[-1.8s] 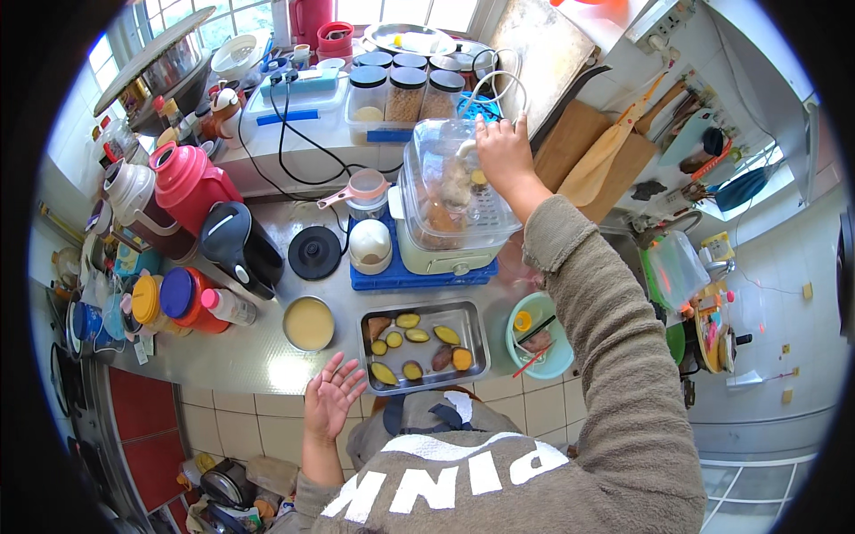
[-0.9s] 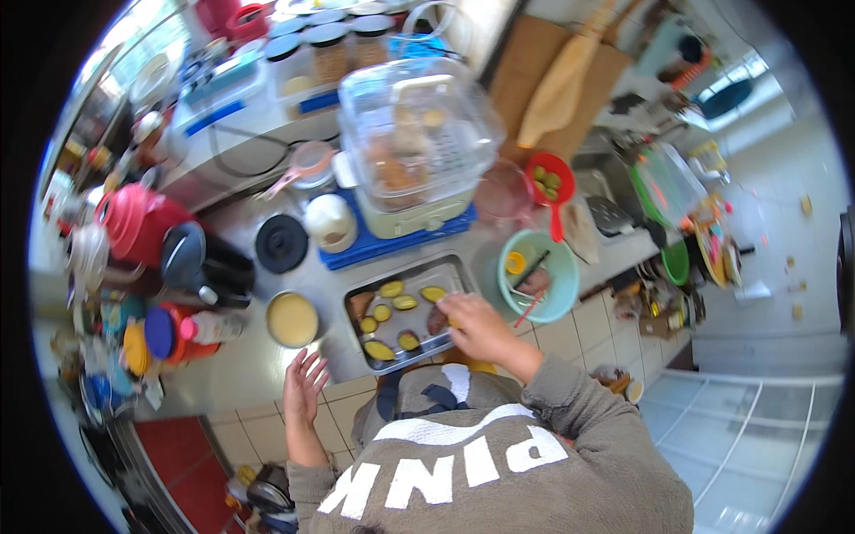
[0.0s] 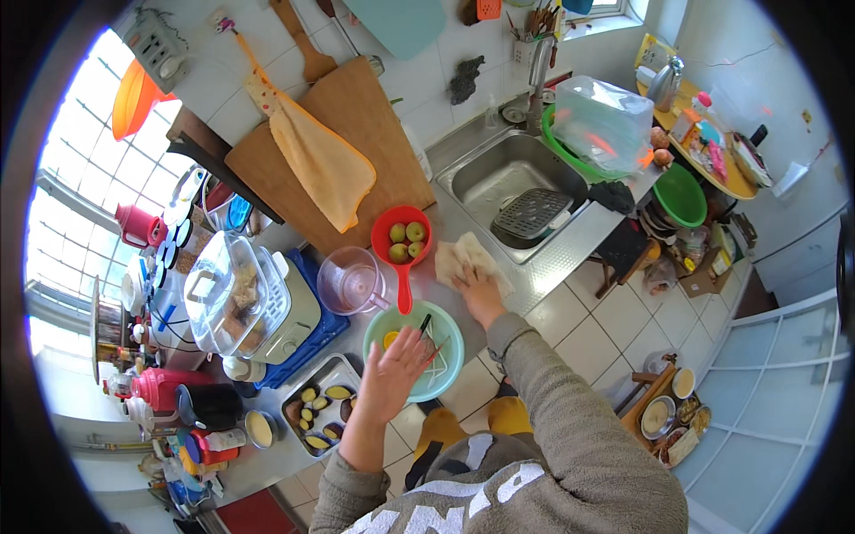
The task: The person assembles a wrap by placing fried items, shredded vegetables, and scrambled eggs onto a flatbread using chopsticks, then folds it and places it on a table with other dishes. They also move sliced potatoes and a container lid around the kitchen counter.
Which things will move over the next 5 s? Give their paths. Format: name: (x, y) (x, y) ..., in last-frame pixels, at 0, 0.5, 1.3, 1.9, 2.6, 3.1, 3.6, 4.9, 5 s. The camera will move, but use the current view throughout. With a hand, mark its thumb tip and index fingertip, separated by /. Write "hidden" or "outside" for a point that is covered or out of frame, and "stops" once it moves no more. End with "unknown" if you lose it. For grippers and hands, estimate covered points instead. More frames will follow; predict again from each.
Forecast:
off-white wiping cloth: (469, 263) (487, 263) (479, 256) (478, 251) hidden hidden hidden hidden hidden
left hand: (373, 344)/(408, 329) (476, 284)/(494, 278) (452, 261)/(454, 254) (531, 259)/(517, 249) (692, 223)/(688, 218) (748, 277)/(746, 276) (742, 308)/(741, 304) (762, 233)/(758, 223) (765, 239)/(759, 228)
right hand: (460, 295)/(454, 277) (490, 303)/(490, 275) (484, 290)/(467, 281) (683, 358)/(673, 353) (713, 335)/(707, 335) (670, 399)/(664, 396) (661, 429)/(656, 425) (806, 281)/(806, 281) (805, 288)/(804, 289)

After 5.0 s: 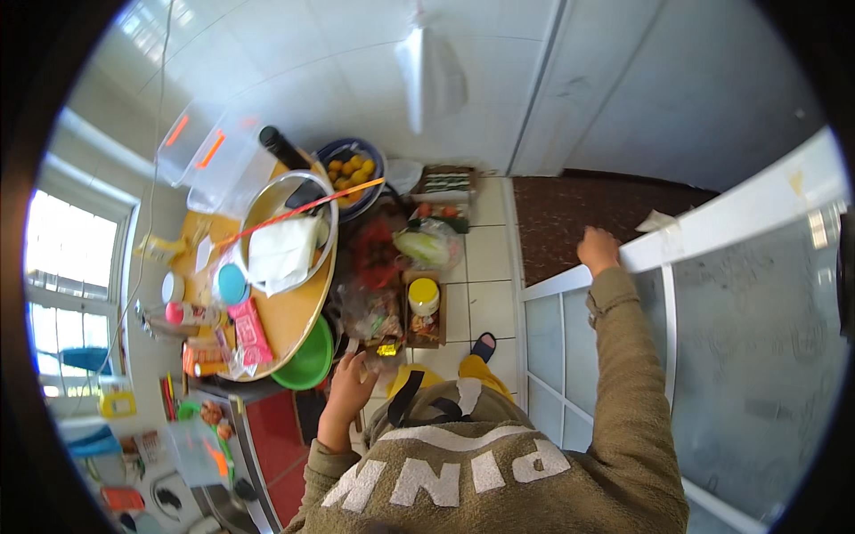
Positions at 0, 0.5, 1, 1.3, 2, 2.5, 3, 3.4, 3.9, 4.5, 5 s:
fly swatter with long red-orange handle: (287, 215) (287, 215) (287, 215) (287, 215) (267, 224) (255, 209) (558, 2) (708, 59) (789, 164) (836, 270) hidden
left hand: (375, 374)/(362, 355) (352, 367)/(338, 351) (338, 366)/(328, 351) (331, 369)/(320, 356) (352, 418)/(339, 417) (389, 345)/(372, 338) (419, 268)/(411, 256) (429, 188)/(425, 182) (539, 138)/(539, 134) (658, 144)/(653, 141) (717, 161)/(719, 161)
right hand: (582, 241)/(584, 237) (587, 255)/(596, 246) (592, 283)/(600, 273) (596, 283)/(597, 267) (366, 197)/(364, 189) (418, 162)/(403, 151) (554, 93)/(551, 70) (648, 108)/(654, 96) (722, 176)/(732, 171) (775, 260)/(783, 253) (840, 316)/(841, 312)

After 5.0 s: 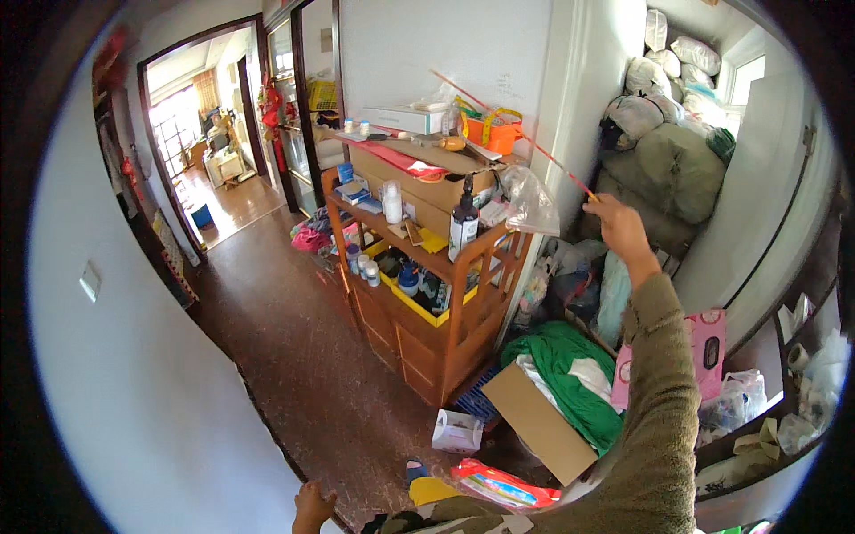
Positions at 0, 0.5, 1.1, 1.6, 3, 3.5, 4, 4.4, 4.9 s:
fly swatter with long red-orange handle: (505, 125) (489, 108) (511, 117) (499, 120) stops
left hand: (336, 499)/(319, 486) (311, 453)/(307, 447) (305, 406)/(298, 398) (264, 423)/(261, 413) (285, 404)/(285, 395) (290, 402)/(294, 388) (329, 442)/(351, 422) (398, 499)/(432, 481) (375, 394)/(384, 380)
right hand: (602, 217)/(588, 207) (573, 134)/(568, 132) (577, 144)/(578, 134) (436, 351)/(440, 352) (341, 367)/(344, 371) (293, 393)/(299, 393) (319, 410)/(321, 404) (374, 449)/(372, 433) (393, 443)/(361, 427)

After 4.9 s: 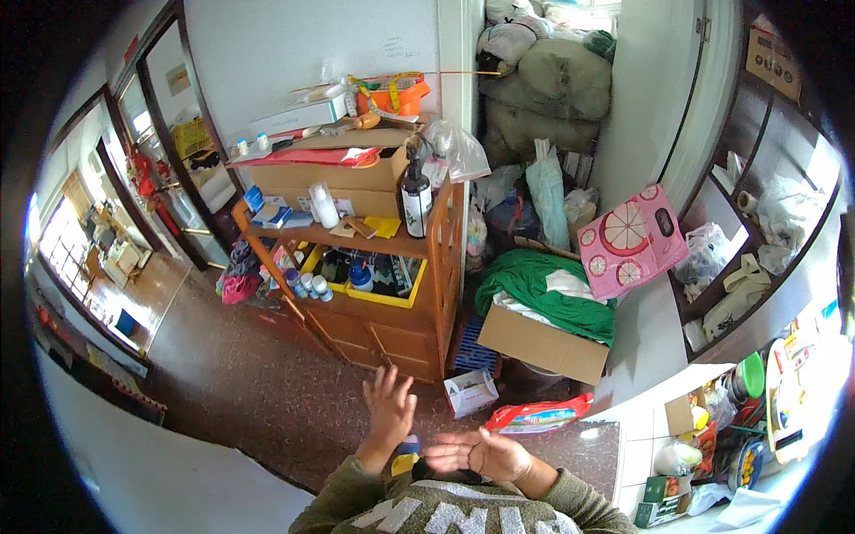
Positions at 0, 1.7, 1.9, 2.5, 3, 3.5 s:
left hand: (416, 398)/(413, 380) (701, 440)/(706, 433) (713, 441)/(717, 433) (722, 453)/(722, 445) (721, 433)/(720, 424) (733, 401)/(732, 392)

